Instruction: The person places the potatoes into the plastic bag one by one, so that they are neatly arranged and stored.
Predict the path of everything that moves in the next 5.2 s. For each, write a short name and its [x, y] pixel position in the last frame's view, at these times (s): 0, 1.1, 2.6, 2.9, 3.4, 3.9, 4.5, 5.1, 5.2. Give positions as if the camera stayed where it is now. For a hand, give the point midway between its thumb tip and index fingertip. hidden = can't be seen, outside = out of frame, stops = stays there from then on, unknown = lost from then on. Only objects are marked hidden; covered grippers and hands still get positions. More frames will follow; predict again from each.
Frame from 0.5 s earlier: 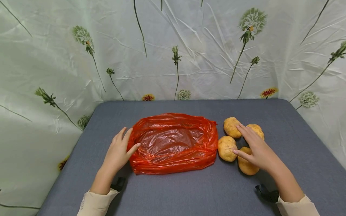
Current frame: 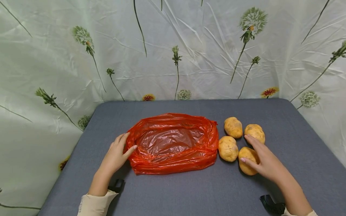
yellow potato: [249, 161] [250, 156] [193, 133] [179, 134] [160, 136] [149, 143] stops
right hand: [242, 148] [247, 154] [188, 132] [174, 133] [153, 135] [142, 141] [144, 140] [161, 135] [165, 135]

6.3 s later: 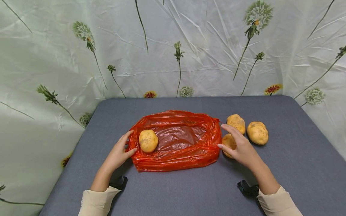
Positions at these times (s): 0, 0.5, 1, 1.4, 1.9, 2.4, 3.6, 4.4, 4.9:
yellow potato: [230, 146] [230, 146] [231, 147] [232, 143] [225, 132] [200, 129] [165, 138] stops
right hand: [219, 136] [232, 140] [232, 144] [234, 140] [228, 130] [201, 127] [163, 135] [167, 132] [186, 126]

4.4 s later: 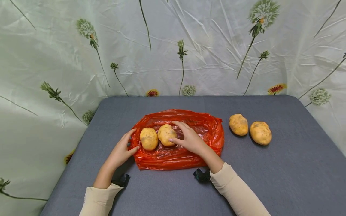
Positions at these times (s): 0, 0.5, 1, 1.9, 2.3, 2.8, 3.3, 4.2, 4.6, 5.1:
yellow potato: [261, 133] [261, 133] [261, 133] [261, 133] [261, 133] [259, 133] [259, 130] [228, 124] [206, 126] [191, 129]
right hand: [169, 131] [188, 125] [211, 124] [254, 122] [262, 124] [260, 128] [261, 125] [228, 121] [207, 123] [189, 126]

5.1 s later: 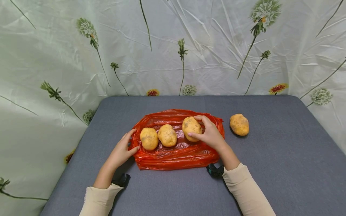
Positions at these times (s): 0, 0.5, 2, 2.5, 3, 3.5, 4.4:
yellow potato: [192, 129] [185, 132] stops
yellow potato: [239, 125] [239, 125] [239, 125] [239, 125] [239, 125] [239, 125] [219, 123]
right hand: [190, 126] [182, 129] [213, 119] [232, 119] [241, 121] [240, 122] [221, 122]

